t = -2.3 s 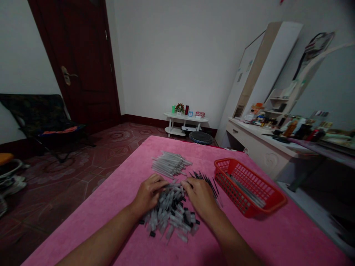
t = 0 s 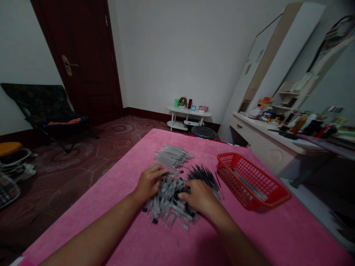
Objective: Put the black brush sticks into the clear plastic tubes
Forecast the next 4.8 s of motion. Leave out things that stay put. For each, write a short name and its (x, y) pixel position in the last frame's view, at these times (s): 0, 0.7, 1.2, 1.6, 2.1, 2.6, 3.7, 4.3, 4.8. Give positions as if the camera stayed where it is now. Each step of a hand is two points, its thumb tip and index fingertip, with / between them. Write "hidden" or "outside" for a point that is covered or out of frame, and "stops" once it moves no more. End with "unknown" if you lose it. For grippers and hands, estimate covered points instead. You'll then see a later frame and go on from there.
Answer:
clear plastic pen tube: (171, 173) (171, 173) (155, 158) (157, 166) (160, 172) (163, 174) (169, 178) (174, 172) (227, 153)
left hand: (163, 175)/(171, 172) (163, 174)/(169, 171) (160, 166)/(159, 162) (165, 166)/(160, 164) (166, 167)/(163, 171) (168, 169)/(170, 170) (174, 178)/(175, 176) (163, 165)/(164, 167) (157, 162)/(158, 161)
right hand: (181, 193)/(185, 192) (184, 179)/(186, 185) (184, 193)/(186, 192) (181, 182)/(180, 179) (184, 179)/(181, 176) (185, 178)/(182, 179) (179, 186)/(180, 191) (191, 179)/(190, 183) (237, 159)/(236, 162)

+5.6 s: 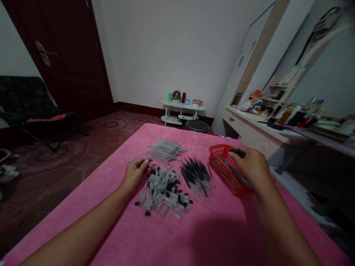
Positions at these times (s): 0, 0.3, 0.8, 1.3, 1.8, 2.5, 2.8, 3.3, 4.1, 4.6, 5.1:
clear plastic pen tube: hidden hidden hidden hidden (157, 161) (156, 162) (158, 166) (163, 170) (158, 165) (160, 167) (161, 167)
left hand: (151, 161)/(152, 161) (153, 161)/(154, 158) (153, 164)/(159, 160) (149, 167)/(151, 165) (150, 167)/(160, 163) (150, 168)/(159, 162) (149, 170)/(161, 164) (152, 174)/(165, 169) (151, 167)/(159, 163) (155, 169)/(163, 166) (155, 170)/(164, 167)
right hand: (230, 152)/(230, 151) (194, 173)/(194, 173) (186, 183)/(190, 181) (189, 185)/(190, 183) (186, 174)/(181, 172) (189, 174)/(183, 174) (191, 173)/(185, 172) (177, 176)/(176, 175) (182, 184)/(179, 182) (179, 171)/(177, 170) (179, 172)/(176, 170)

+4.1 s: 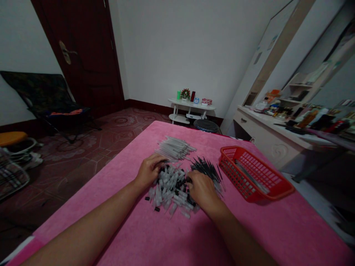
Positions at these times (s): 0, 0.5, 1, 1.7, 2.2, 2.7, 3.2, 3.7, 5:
clear plastic pen tube: (168, 163) (170, 164) (171, 165) (174, 168) (174, 169) (175, 169) (175, 169) (174, 169) (160, 157)
left hand: (161, 164)/(169, 160) (165, 166)/(173, 164) (165, 167)/(174, 165) (168, 170)/(175, 167) (167, 170)/(175, 167) (168, 171)/(176, 168) (168, 171)/(176, 168) (168, 171)/(176, 169) (167, 161)/(164, 156)
right hand: (191, 183)/(188, 181) (189, 170)/(187, 169) (189, 171)/(187, 169) (190, 171)/(187, 172) (188, 170)/(189, 170) (189, 169)/(191, 179) (186, 172)/(189, 174) (188, 170)/(191, 180) (190, 180)/(188, 174)

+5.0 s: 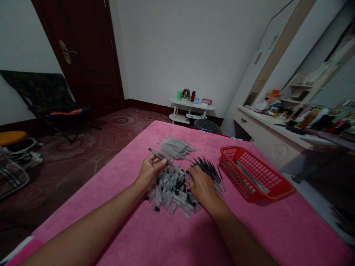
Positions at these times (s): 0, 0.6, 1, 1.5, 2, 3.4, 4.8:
clear plastic pen tube: (160, 157) (161, 159) (162, 160) (164, 165) (166, 167) (247, 170) hidden
left hand: (167, 161)/(164, 156) (168, 162)/(164, 159) (169, 163)/(164, 160) (171, 166)/(165, 165) (173, 169)/(167, 167) (159, 162)/(165, 157) (160, 163)/(165, 160)
right hand: (190, 180)/(188, 174) (184, 176)/(185, 174) (184, 177)/(183, 173) (185, 175)/(182, 173) (186, 176)/(183, 176) (244, 165)/(252, 173) (197, 184)/(199, 181)

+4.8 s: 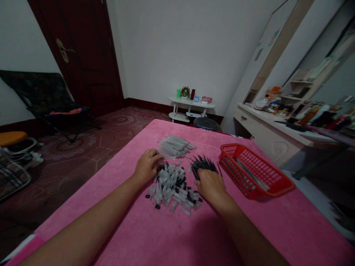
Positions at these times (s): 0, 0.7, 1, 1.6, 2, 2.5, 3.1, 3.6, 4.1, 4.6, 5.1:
clear plastic pen tube: hidden (163, 157) (164, 158) (160, 154) (160, 156) (168, 163) (179, 171) (151, 147) (158, 153) (169, 162) (173, 166)
thin black stick: hidden (189, 168) (189, 170) (186, 171) (185, 170) (182, 172) hidden hidden hidden hidden hidden
left hand: (160, 161)/(165, 158) (164, 163)/(169, 162) (163, 164)/(169, 163) (165, 156)/(164, 154) (164, 156)/(164, 155) (175, 169)/(174, 168) (176, 175)/(184, 171) (155, 151)/(154, 148) (160, 155)/(161, 152) (165, 164)/(171, 160) (169, 168)/(174, 166)
right hand: (197, 181)/(199, 178) (202, 175)/(197, 175) (202, 176)/(197, 177) (197, 177)/(190, 176) (197, 177)/(191, 176) (185, 175)/(183, 172) (190, 176)/(190, 177) (195, 181)/(191, 182) (190, 189)/(188, 185) (188, 169)/(186, 170) (187, 170)/(186, 168)

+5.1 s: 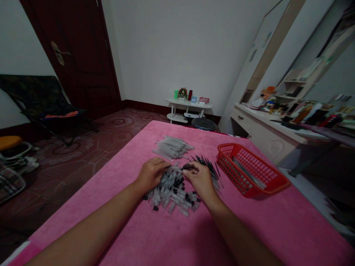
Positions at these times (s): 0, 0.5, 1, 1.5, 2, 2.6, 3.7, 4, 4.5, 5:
clear plastic pen tube: (171, 167) (172, 168) (173, 169) (172, 169) (173, 169) (173, 170) (159, 158) (161, 160) (163, 163) (168, 165)
left hand: (167, 169)/(172, 166) (168, 169)/(173, 167) (169, 170)/(174, 169) (170, 170)/(174, 168) (169, 171)/(174, 169) (170, 172)/(174, 170) (164, 158)/(160, 154) (165, 160)/(161, 157) (167, 164)/(161, 161) (169, 166)/(164, 163)
right hand: (184, 171)/(183, 169) (185, 172)/(183, 170) (185, 168)/(184, 178) (183, 171)/(184, 173) (184, 170)/(186, 177) (182, 172)/(186, 179) (183, 174)/(181, 172) (183, 173)/(181, 172) (184, 174)/(181, 176) (180, 178)/(183, 182)

